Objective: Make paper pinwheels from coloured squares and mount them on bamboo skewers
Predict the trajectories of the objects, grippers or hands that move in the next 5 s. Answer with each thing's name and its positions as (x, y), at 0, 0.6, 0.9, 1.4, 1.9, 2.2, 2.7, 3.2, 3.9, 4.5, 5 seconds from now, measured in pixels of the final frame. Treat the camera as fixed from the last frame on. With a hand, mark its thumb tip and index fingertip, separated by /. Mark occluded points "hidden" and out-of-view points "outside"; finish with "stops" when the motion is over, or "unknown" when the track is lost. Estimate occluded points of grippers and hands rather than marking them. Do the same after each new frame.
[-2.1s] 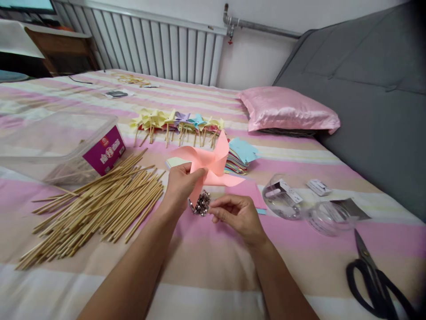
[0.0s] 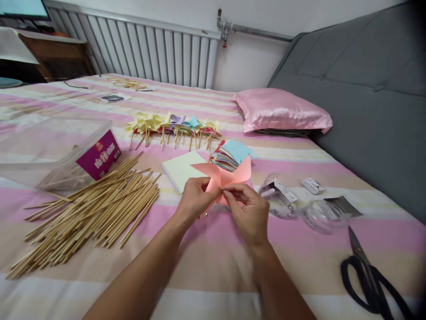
left hand: (222, 187)/(211, 197) (223, 186)/(213, 196) (224, 184)/(211, 196) (227, 186)/(222, 196) (225, 184)/(216, 195) (224, 183)/(212, 196) (224, 184)/(211, 195) (224, 184)/(223, 191) (225, 186)/(225, 192) (227, 186)/(223, 196) (225, 186)/(226, 193)
right hand: (227, 192)/(224, 188) (231, 190)/(226, 190) (230, 189)/(228, 190) (230, 189)/(229, 188) (231, 188)/(229, 192) (231, 189)/(231, 190) (230, 189)/(228, 190) (224, 191)/(226, 191) (228, 189)/(227, 189) (229, 188)/(227, 189) (231, 186)/(242, 177)

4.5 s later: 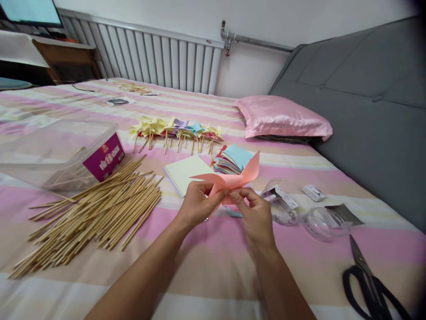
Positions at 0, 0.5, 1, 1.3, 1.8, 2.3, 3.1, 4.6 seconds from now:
salmon-pink paper pinwheel: (227, 185) (228, 186) (233, 190) (233, 190) (232, 189) (232, 188) (232, 188) (236, 198)
left hand: (230, 191)/(225, 200) (228, 191)/(228, 198) (225, 193)/(221, 202) (226, 193)/(224, 202) (228, 193)/(216, 207) (229, 193)/(216, 208) (228, 194)/(215, 209) (232, 204)/(229, 199)
right hand: (231, 192)/(230, 194) (234, 191)/(244, 182) (232, 192)/(231, 185) (231, 193)/(230, 187) (231, 193)/(229, 185) (232, 192)/(229, 192) (232, 193)/(229, 194) (235, 196)/(248, 212)

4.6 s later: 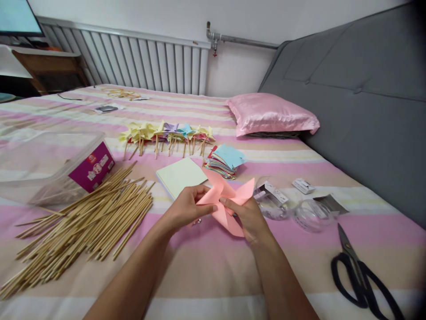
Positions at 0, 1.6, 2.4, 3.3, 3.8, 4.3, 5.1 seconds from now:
salmon-pink paper pinwheel: (223, 200) hidden (238, 190) (239, 190) (271, 223) (263, 218) (258, 213)
bamboo skewer: hidden hidden hidden (150, 167) (234, 204) (240, 207) (239, 203)
left hand: (218, 206)/(217, 201) (216, 185)/(217, 189) (120, 191)/(123, 188) (150, 170)/(152, 168) (236, 209)/(242, 210) (240, 211)/(243, 215) (238, 212)/(239, 213)

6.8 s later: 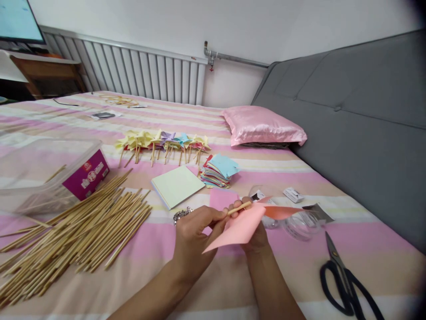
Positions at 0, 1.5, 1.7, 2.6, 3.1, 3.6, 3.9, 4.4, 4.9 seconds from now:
salmon-pink paper pinwheel: (248, 222) (238, 186) (245, 190) (224, 180) (223, 177) (219, 168) (220, 169) (195, 160) (211, 167)
silver thumbtack: hidden (238, 186) (235, 185) (224, 180) (223, 177) (219, 168) (220, 169) (195, 159) (211, 166)
bamboo skewer: (231, 212) (221, 203) (225, 209) (209, 196) (203, 190) (207, 189) (208, 191) (195, 185) (208, 192)
left hand: (226, 219)/(230, 221) (223, 207)/(226, 215) (226, 211)/(230, 220) (209, 199)/(210, 206) (204, 197)/(205, 206) (208, 194)/(212, 200) (208, 195)/(213, 200) (200, 190)/(205, 191) (212, 198)/(216, 202)
right hand: (246, 204)/(239, 211) (245, 190)/(242, 190) (244, 191)/(246, 188) (268, 188)/(272, 177) (259, 190)/(249, 186) (238, 194)/(230, 195) (232, 197)/(223, 200) (227, 198)/(225, 199) (204, 212)/(200, 211)

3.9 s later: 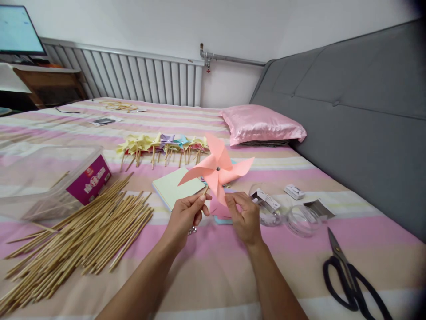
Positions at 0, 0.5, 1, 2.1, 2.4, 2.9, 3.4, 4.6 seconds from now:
salmon-pink paper pinwheel: (218, 169) (193, 161) (209, 167) (214, 165) (215, 165) (214, 165) (215, 163) (208, 158)
silver thumbtack: (218, 169) (193, 160) (209, 166) (214, 165) (216, 165) (214, 165) (215, 163) hidden
bamboo skewer: (206, 191) (194, 186) (206, 192) (211, 196) (212, 196) (212, 199) (211, 196) (204, 181)
left hand: (207, 195)/(212, 200) (199, 190)/(204, 191) (210, 198)/(215, 202) (187, 187)/(186, 189) (196, 191)/(194, 195) (211, 202)/(210, 209) (210, 200)/(209, 205) (205, 198)/(207, 197)
right hand: (230, 196)/(222, 199) (226, 197)/(224, 199) (204, 212)/(199, 211) (207, 209)/(206, 210) (207, 208)/(206, 210) (208, 206)/(206, 211) (209, 206)/(206, 208) (227, 195)/(227, 190)

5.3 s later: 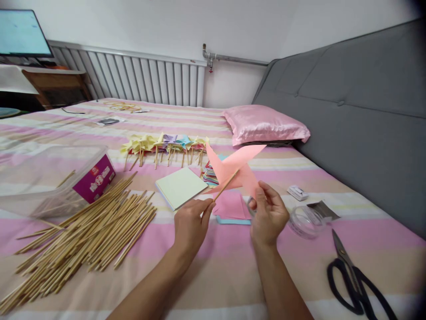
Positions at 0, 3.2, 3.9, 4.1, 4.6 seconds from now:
salmon-pink paper pinwheel: (235, 170) (132, 140) (139, 141) stops
bamboo skewer: (223, 188) (144, 169) stops
black scissors: (349, 268) (226, 157) (249, 171) (248, 173) (247, 177)
left hand: (213, 204)/(216, 204) (150, 173)/(157, 178) stops
right hand: (259, 189)/(260, 183) (231, 161)/(233, 165) (247, 172)/(250, 172) (245, 176)/(248, 176) (238, 169)/(241, 170)

